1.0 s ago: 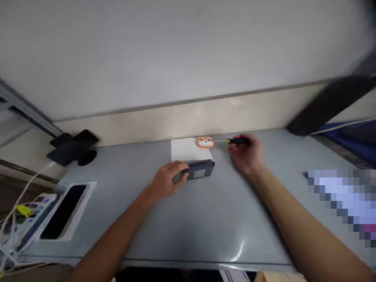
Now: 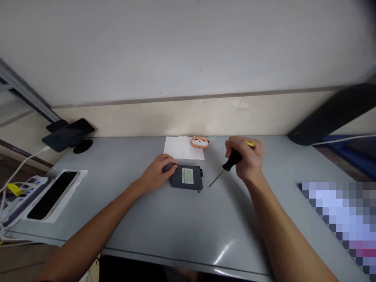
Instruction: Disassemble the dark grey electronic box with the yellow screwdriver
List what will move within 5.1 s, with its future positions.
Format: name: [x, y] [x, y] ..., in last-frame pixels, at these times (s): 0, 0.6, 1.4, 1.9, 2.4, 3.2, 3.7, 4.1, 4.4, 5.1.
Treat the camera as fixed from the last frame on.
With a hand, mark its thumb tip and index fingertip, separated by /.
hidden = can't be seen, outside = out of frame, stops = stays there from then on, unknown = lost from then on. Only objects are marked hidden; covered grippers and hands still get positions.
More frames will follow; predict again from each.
black and yellow screwdriver: [233, 160] [197, 176] [194, 178] stops
left hand: [176, 166]/[178, 167] [175, 166]/[180, 165] [172, 168]/[180, 167] [172, 168]/[179, 168] [171, 168]/[179, 168] [169, 168]/[178, 169] [169, 169]/[177, 169] [169, 169]/[177, 170] stops
right hand: [229, 141]/[229, 157] [196, 161]/[199, 178] [196, 162]/[194, 179] [197, 160]/[195, 177] [195, 161]/[193, 179] [195, 161]/[193, 178] [195, 162]/[193, 179] [196, 162]/[194, 179] [193, 164]/[192, 180] [197, 161]/[194, 178]

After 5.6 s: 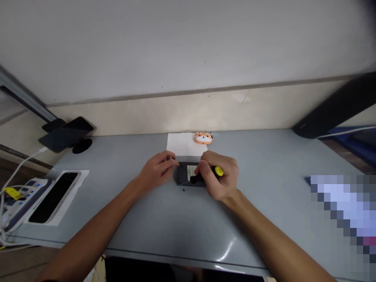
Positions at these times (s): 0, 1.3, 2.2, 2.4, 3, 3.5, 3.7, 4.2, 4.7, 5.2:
black and yellow screwdriver: [200, 178] [214, 153] [209, 155] [212, 153] [201, 176] [204, 170] [225, 148] [202, 146] [202, 147] [224, 137]
dark electronic box body with circuit board: [189, 173] [186, 165] stops
small black screw: [184, 190] [184, 190] [184, 190] [184, 190] [184, 190] [182, 186] [182, 156] [176, 147] [173, 147] [173, 149]
left hand: [171, 165]/[180, 166] [172, 153]/[179, 162] [172, 159]/[176, 160] [173, 159]/[176, 159] [165, 151]/[167, 151] [173, 148]/[175, 148] [172, 149]/[175, 149] [175, 150]/[176, 148] [172, 148]/[174, 148] [171, 146]/[175, 146]
right hand: [203, 161]/[202, 178] [224, 138]/[214, 150] [219, 139]/[210, 152] [222, 138]/[211, 151] [198, 158]/[202, 174] [205, 152]/[205, 168] [236, 132]/[224, 145] [206, 137]/[199, 144] [207, 136]/[200, 144] [236, 125]/[225, 134]

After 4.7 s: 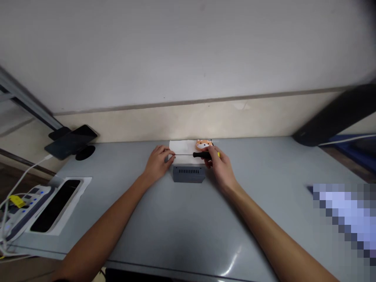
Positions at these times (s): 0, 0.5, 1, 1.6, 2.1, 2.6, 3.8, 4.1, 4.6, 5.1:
black and yellow screwdriver: [203, 155] [225, 146] [240, 155] [220, 177] [219, 182] [200, 193] [220, 171] [222, 163] [225, 161] [226, 160]
dark electronic box body with circuit board: [189, 174] [189, 174] [191, 176] [193, 178] [192, 178] [190, 179] [196, 179] stops
dark grey box cover with red print: [189, 174] [189, 174] [193, 176] [194, 178] [193, 178] [191, 179] [199, 179] [198, 179] [195, 180] [195, 180]
left hand: [174, 156]/[176, 155] [173, 155]/[177, 154] [184, 170]/[186, 164] [183, 170]/[186, 165] [184, 170]/[187, 168] [185, 170]/[187, 170] [191, 182]/[196, 180] [191, 179]/[192, 177] [180, 167]/[178, 167] [179, 149]/[179, 150]
right hand: [208, 145]/[201, 152] [236, 135]/[226, 143] [250, 141]/[240, 149] [213, 167]/[226, 181] [210, 172]/[223, 187] [200, 182]/[204, 197] [225, 157]/[220, 170] [228, 152]/[222, 162] [233, 148]/[225, 158] [234, 148]/[228, 158]

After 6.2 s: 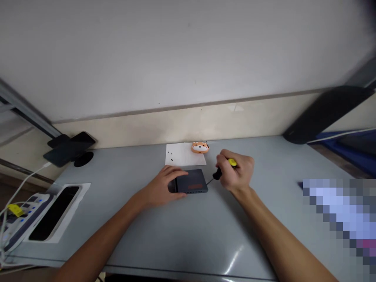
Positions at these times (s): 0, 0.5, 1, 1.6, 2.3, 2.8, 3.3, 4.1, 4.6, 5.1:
black and yellow screwdriver: [220, 172] [197, 179] [223, 166] [221, 168] [203, 163] [206, 155] [206, 156] [205, 158] [204, 157] [202, 157]
dark electronic box body with circuit board: [175, 184] [175, 185] [179, 183] [184, 183] stops
dark grey box cover with red print: [192, 182] [188, 182] [205, 182] [216, 182] [209, 188] stops
left hand: [185, 196]/[189, 175] [187, 202]/[190, 171] [178, 194]/[185, 173] [185, 195]/[189, 173] [190, 192]/[190, 183] stops
right hand: [221, 157]/[224, 171] [199, 166]/[200, 180] [226, 151]/[225, 163] [222, 155]/[223, 167] [199, 154]/[201, 155] [217, 141]/[205, 149] [216, 141]/[208, 151] [213, 144]/[206, 151] [219, 140]/[203, 152] [217, 136]/[203, 149]

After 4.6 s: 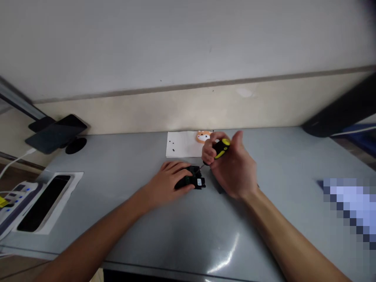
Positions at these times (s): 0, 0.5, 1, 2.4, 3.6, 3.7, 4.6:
black and yellow screwdriver: [218, 150] [215, 149] [210, 150] [217, 148] [218, 147] [221, 149] [217, 150]
right hand: [241, 128]/[218, 143] [240, 123]/[217, 140] [222, 133]/[212, 141] [233, 130]/[218, 136] [237, 128]/[221, 135] [234, 129]/[222, 137] [232, 131]/[225, 144]

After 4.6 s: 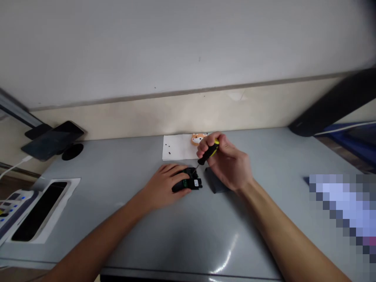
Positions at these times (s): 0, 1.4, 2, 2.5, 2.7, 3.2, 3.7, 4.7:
right hand: [221, 134]/[215, 146] [211, 139]/[213, 148] [216, 138]/[215, 144] [216, 137]/[213, 141] [217, 136]/[210, 142] [216, 136]/[212, 143] [213, 139]/[213, 144] [228, 132]/[213, 142]

